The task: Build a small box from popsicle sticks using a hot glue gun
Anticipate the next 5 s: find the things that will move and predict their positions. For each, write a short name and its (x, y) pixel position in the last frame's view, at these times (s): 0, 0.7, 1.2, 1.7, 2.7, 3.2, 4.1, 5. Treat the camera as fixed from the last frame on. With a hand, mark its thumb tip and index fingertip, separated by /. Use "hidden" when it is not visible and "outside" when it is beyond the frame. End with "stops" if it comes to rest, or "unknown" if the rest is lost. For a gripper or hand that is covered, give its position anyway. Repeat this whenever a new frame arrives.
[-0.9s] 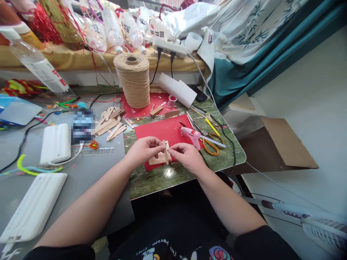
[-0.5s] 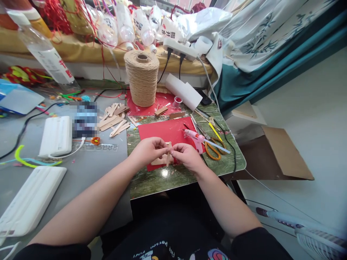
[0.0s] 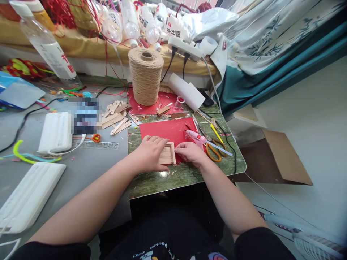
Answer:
popsicle stick box: (165, 154) (164, 154) (164, 154) (165, 154) (165, 154) (165, 151) (178, 153) (177, 152)
wooden popsicle stick: (173, 153) (173, 153) (172, 153) (172, 153) (172, 153) (173, 150) (184, 154) (183, 153)
left hand: (168, 169)/(170, 142) (167, 165)/(170, 142) (166, 165)/(169, 143) (166, 165)/(170, 143) (166, 164)/(169, 143) (167, 160)/(171, 140) (172, 162)/(186, 150) (172, 162)/(186, 152)
right hand: (174, 150)/(177, 153) (173, 149)/(176, 152) (175, 159)/(170, 149) (174, 159)/(170, 148) (173, 160)/(169, 145) (177, 158)/(177, 141) (185, 149)/(182, 134) (184, 148)/(180, 135)

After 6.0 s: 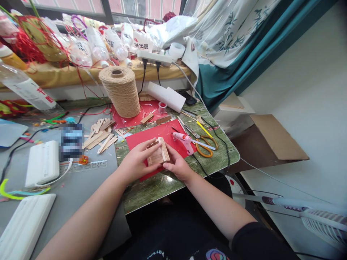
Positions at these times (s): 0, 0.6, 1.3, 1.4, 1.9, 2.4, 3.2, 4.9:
popsicle stick box: (158, 154) (157, 154) (159, 152) (159, 152) (156, 158) (157, 159) (157, 155) (142, 154)
wooden popsicle stick: (165, 149) (165, 150) (164, 151) (165, 151) (158, 156) (158, 156) (159, 152) hidden
left hand: (159, 164)/(163, 144) (159, 163)/(162, 144) (158, 159)/(157, 142) (159, 161)/(156, 142) (150, 163)/(155, 152) (149, 162)/(154, 152) (147, 158)/(153, 148) (142, 139)/(145, 143)
right hand: (163, 164)/(162, 142) (164, 161)/(162, 142) (164, 163)/(162, 154) (165, 162)/(163, 154) (165, 162)/(162, 154) (167, 162)/(165, 154) (169, 160)/(166, 152) (167, 156)/(165, 146)

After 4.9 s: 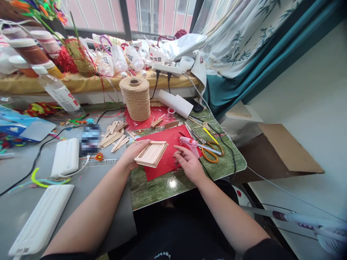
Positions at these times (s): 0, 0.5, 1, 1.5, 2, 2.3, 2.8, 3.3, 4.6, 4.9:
popsicle stick box: (152, 154) (154, 156) (158, 159) stops
pink hot glue gun: (190, 144) (190, 144) (190, 144) (190, 144) (190, 144) (190, 144) (190, 144) (191, 145) (171, 149) (169, 148)
left hand: (153, 141)/(155, 144) (156, 143)/(158, 147) (154, 145)/(155, 145) (122, 140)/(119, 139) (126, 139)/(125, 139) (150, 148)/(148, 148) (153, 152)/(152, 152) (153, 152)/(152, 153) (150, 153)/(150, 153) (149, 153)/(150, 154)
right hand: (175, 157)/(173, 148) (179, 143)/(177, 144) unknown

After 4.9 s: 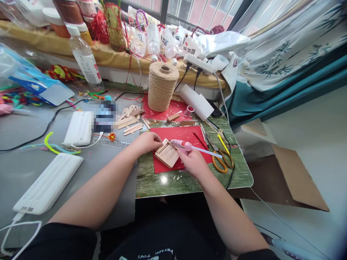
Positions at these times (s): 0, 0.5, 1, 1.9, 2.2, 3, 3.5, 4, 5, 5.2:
pink hot glue gun: (183, 145) (182, 144) (182, 145) (175, 154) (172, 155) (172, 157) (176, 156) (176, 160) (192, 150) (192, 150)
right hand: (177, 151)/(173, 141) (177, 150)/(171, 141) (177, 151)/(171, 141) (172, 162)/(163, 152) (171, 162)/(161, 153) (171, 163)/(162, 157) (175, 164)/(165, 154) (175, 167)/(167, 156) (187, 153)/(186, 152) (187, 154)/(185, 151)

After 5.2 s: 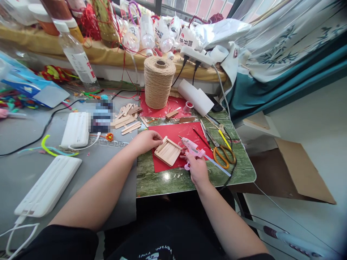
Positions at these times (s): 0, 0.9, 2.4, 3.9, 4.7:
wooden popsicle stick: (161, 144) (162, 145) (161, 145) (159, 136) (163, 145)
pink hot glue gun: (192, 147) (190, 148) (191, 149) (201, 158) (198, 157)
left hand: (162, 143)/(161, 143) (163, 144)/(162, 144) (163, 144)/(160, 146) (164, 133)/(161, 130) (168, 142)/(164, 141)
right hand: (187, 151)/(185, 149) (185, 152)/(183, 151) (185, 153)/(183, 151) (194, 162)/(192, 161) (193, 162)/(192, 162)

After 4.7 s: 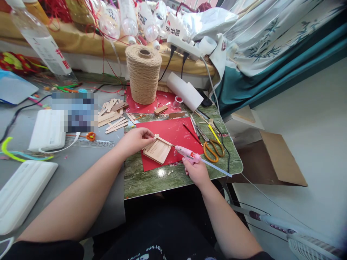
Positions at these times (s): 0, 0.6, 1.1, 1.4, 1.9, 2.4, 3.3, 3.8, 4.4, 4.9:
pink hot glue gun: (188, 153) (188, 154) (191, 153) (187, 167) (184, 166) (184, 165) (185, 163) (185, 164) (185, 161) (195, 156)
left hand: (156, 140)/(153, 139) (156, 140)/(153, 139) (156, 140)/(153, 139) (156, 140)/(153, 139) (156, 140)/(153, 139) (156, 141)/(153, 139) (156, 140)/(153, 139) (156, 140)/(153, 139) (156, 140)/(152, 139) (157, 136)/(156, 132)
right hand: (183, 158)/(182, 159) (183, 158)/(182, 159) (186, 157)/(185, 161) (182, 175)/(181, 172) (181, 172)/(183, 172) (182, 172)/(182, 171) (181, 171)/(172, 163) (182, 172)/(178, 168) (182, 170)/(172, 162) (189, 162)/(183, 158)

